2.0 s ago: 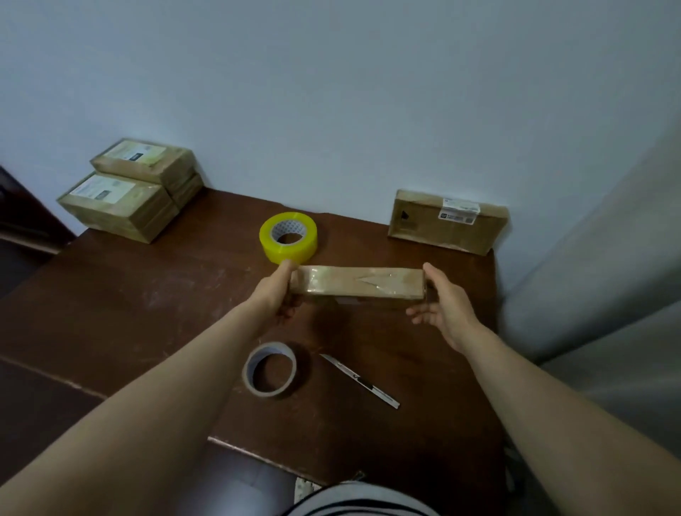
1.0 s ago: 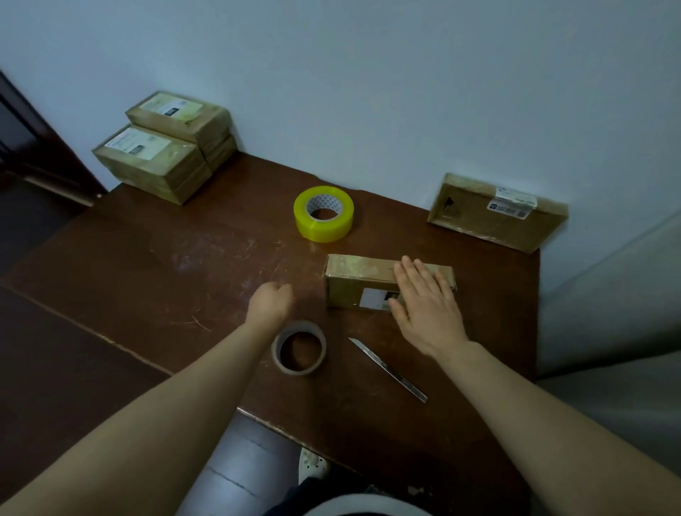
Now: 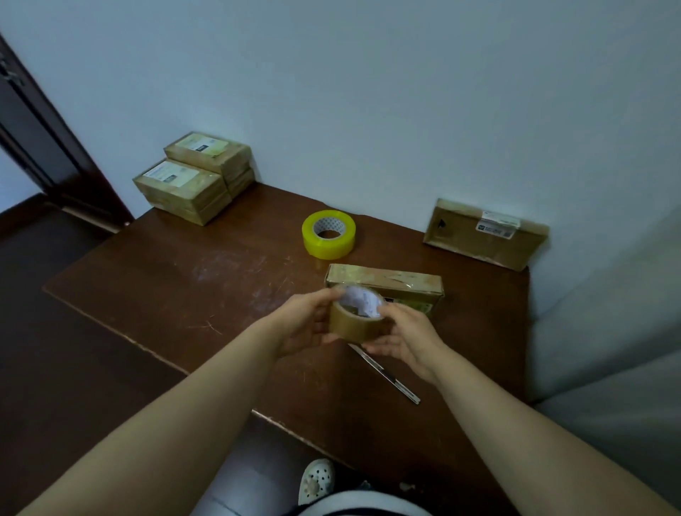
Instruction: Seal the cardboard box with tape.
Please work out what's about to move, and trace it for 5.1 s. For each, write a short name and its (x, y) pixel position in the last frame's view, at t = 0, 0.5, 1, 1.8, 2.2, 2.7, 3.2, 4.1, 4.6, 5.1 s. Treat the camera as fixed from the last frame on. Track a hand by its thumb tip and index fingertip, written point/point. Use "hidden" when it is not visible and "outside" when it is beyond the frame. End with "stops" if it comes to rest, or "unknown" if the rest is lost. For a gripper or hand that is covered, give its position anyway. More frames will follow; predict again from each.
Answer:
brown tape roll: (358, 313) (405, 294) (435, 293) (434, 281) (430, 284) (434, 281) (428, 273) (451, 276) (433, 252) (403, 308)
left hand: (344, 292)/(348, 306) (392, 253)/(394, 284) (438, 267)/(441, 253) (426, 253)/(423, 259) (414, 249)/(415, 259) (415, 238)/(414, 251) (413, 228)/(405, 246) (420, 245)/(441, 246) (422, 214)/(416, 226) (403, 250)/(400, 260)
right hand: (374, 310)/(370, 308) (418, 300)/(412, 308) (445, 271)/(435, 285) (437, 266)/(428, 283) (433, 266)/(426, 286) (440, 259)/(428, 278) (429, 253)/(420, 272) (461, 253)/(456, 263) (413, 271)/(424, 278) (409, 290)/(397, 302)

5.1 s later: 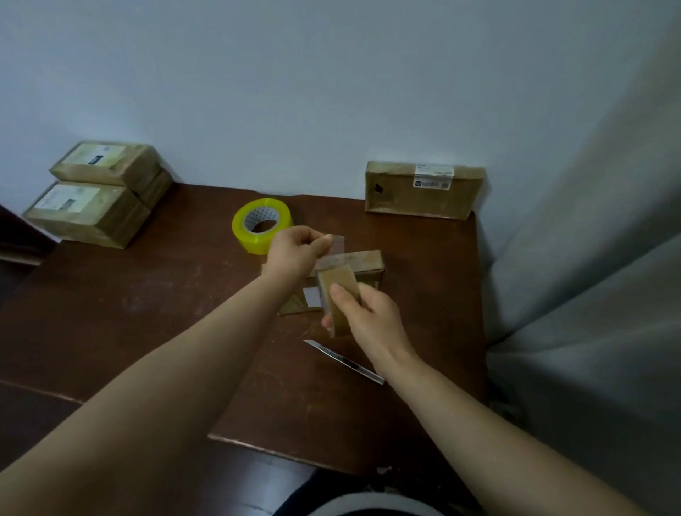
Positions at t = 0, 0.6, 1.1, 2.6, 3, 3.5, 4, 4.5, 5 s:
brown tape roll: (339, 299) (341, 298) (337, 297) (334, 307) (334, 310) (337, 317) (337, 308) (331, 251) (351, 301)
left hand: (329, 235)/(327, 247) (333, 229)/(328, 239) (331, 233)/(326, 244) (359, 272)/(345, 258) (360, 273)/(347, 254) (373, 238)/(346, 269) (325, 284)/(336, 251) (327, 287)/(305, 238) (342, 319)/(309, 252)
right hand: (333, 284)/(324, 300) (334, 281)/(326, 294) (332, 284)/(326, 296) (332, 305)/(328, 318) (331, 314)/(331, 329) (334, 325)/(337, 338) (337, 316)/(337, 332) (331, 234)/(325, 246) (335, 286)/(353, 253)

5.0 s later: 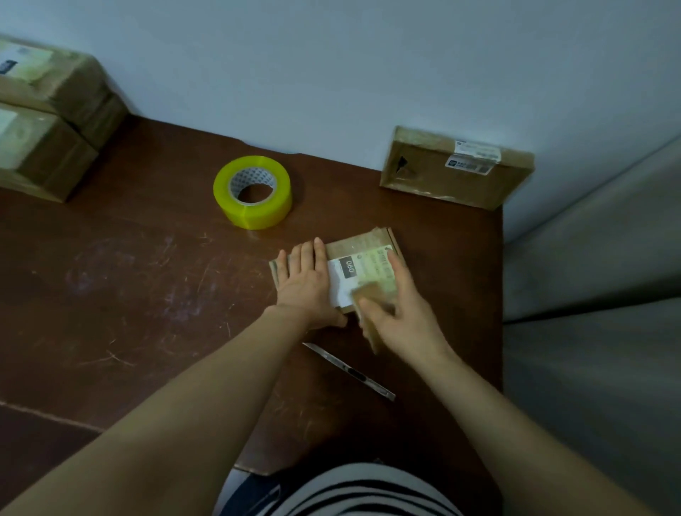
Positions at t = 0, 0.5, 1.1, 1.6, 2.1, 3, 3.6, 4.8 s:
small flat cardboard box with label: (338, 277) (343, 276) (343, 276) (346, 275) (346, 274) (349, 269) (346, 262) (337, 275)
brown tape roll: (373, 315) (378, 338) hidden hidden hidden (381, 326) (368, 308) (373, 289)
left hand: (350, 321)/(314, 236) (344, 322)/(316, 236) (375, 236)/(351, 236) (405, 284)/(397, 245) (366, 308)/(366, 250) (352, 288)/(353, 243) (401, 221)/(371, 242) (339, 270)/(336, 231)
right hand: (357, 296)/(378, 253) (366, 332)/(365, 332) (366, 326)/(362, 328) (361, 326)/(360, 331) (361, 326)/(361, 328) (375, 291)/(391, 296) (355, 281)/(370, 288) (365, 278)/(373, 242)

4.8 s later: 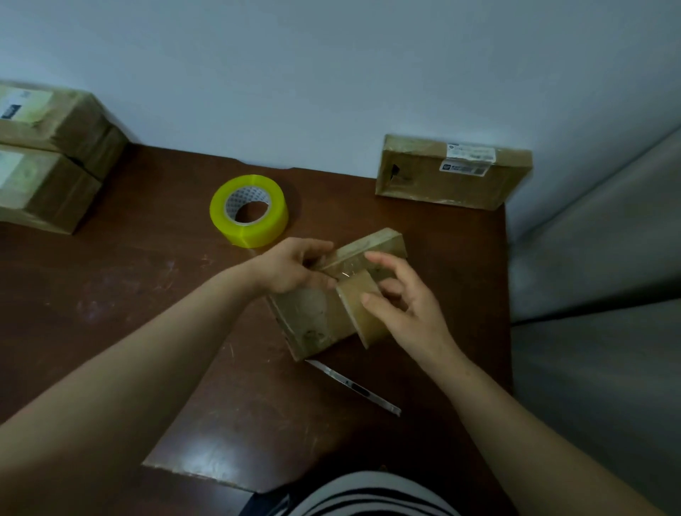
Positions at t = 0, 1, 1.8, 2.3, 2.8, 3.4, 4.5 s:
small flat cardboard box with label: (332, 293) (341, 281) (342, 279) (341, 282) (342, 283) (340, 287) (344, 273)
brown tape roll: (365, 307) (396, 345) hidden hidden hidden hidden (390, 329)
left hand: (334, 286)/(331, 246) (346, 327)/(311, 242) (394, 264)/(371, 221) (393, 294)/(393, 251) (386, 297)/(388, 256) (356, 341)/(367, 280) (354, 284)/(344, 240)
right hand: (357, 297)/(362, 260) (372, 327)/(368, 313) (369, 322)/(369, 328) (373, 328)/(372, 327) (371, 332)/(369, 331) (369, 326)/(366, 329) (379, 295)/(394, 301)

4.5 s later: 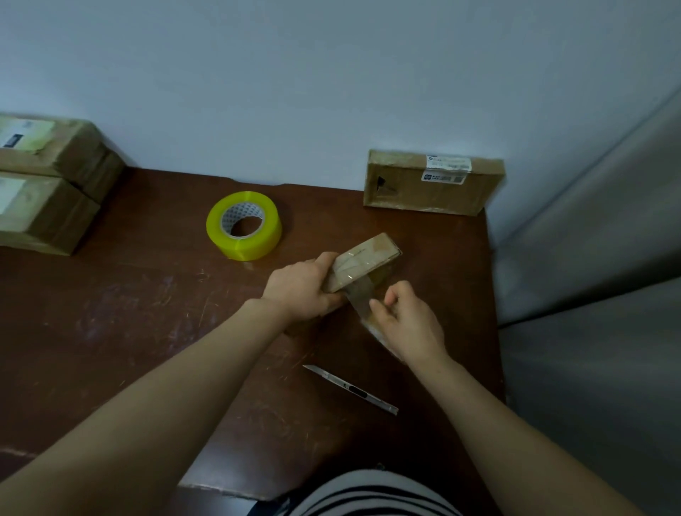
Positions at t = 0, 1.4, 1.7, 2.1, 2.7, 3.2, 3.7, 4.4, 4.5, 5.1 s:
small flat cardboard box with label: (337, 279) (329, 304) (318, 293) (319, 291) (323, 288) (324, 292) (323, 294) (328, 301) (333, 303) (332, 291)
brown tape roll: (383, 329) (355, 311) (339, 286) (359, 303) (404, 334) (409, 337) (410, 339) (390, 334) (392, 334) (389, 314)
left hand: (347, 288)/(336, 248) (356, 250)/(339, 254) (310, 297)/(297, 250) (344, 323)/(300, 258) (346, 278)/(308, 245) (372, 289)/(370, 255) (367, 302)/(368, 268) (351, 345)/(348, 276) (355, 344)/(353, 277) (355, 298)/(344, 249)
right hand: (371, 297)/(385, 302) (349, 305)/(347, 285) (328, 263)/(332, 250) (349, 291)/(340, 258) (368, 344)/(365, 334) (370, 338)/(365, 339) (369, 338)/(363, 337) (367, 324)/(374, 335) (365, 318)/(370, 331) (368, 281)/(381, 277)

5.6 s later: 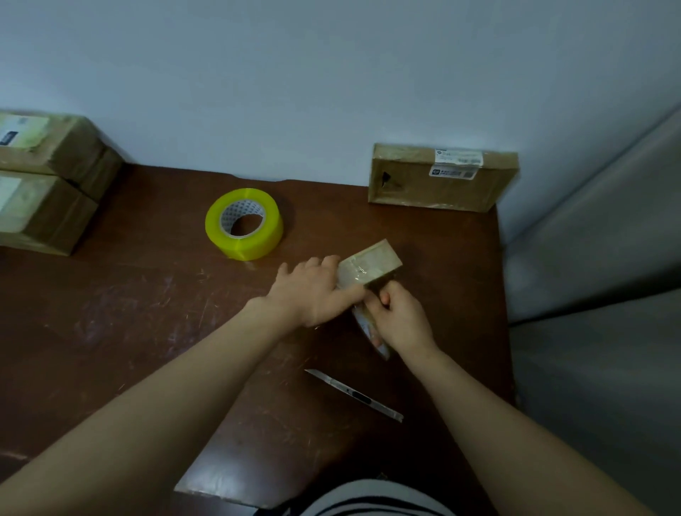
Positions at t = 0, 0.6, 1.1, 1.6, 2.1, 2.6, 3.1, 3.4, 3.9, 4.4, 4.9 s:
small flat cardboard box with label: (335, 284) (325, 296) (338, 285) (320, 282) (326, 282) (331, 280) (333, 283) (334, 285) (336, 286) (339, 296) (330, 298)
brown tape roll: (375, 327) (377, 337) (377, 333) (349, 270) (377, 293) (392, 320) (406, 348) (407, 350) (406, 349) (386, 368) (328, 384)
left hand: (367, 285)/(336, 249) (415, 257)/(404, 220) (367, 289)/(355, 235) (339, 282)/(314, 231) (353, 319)/(321, 247) (353, 318)/(322, 246) (365, 314)/(368, 252) (365, 305)/(375, 263) (365, 304)/(374, 264) (385, 314)/(382, 339) (344, 347)/(337, 357)
right hand: (365, 288)/(376, 304) (369, 303)/(366, 296) (363, 295)/(385, 307) (339, 236)/(345, 227) (373, 279)/(355, 262) (378, 309)/(374, 302) (375, 311)/(373, 314) (376, 311)/(371, 313) (373, 310)/(370, 315) (376, 345)/(385, 328) (361, 424)/(363, 384)

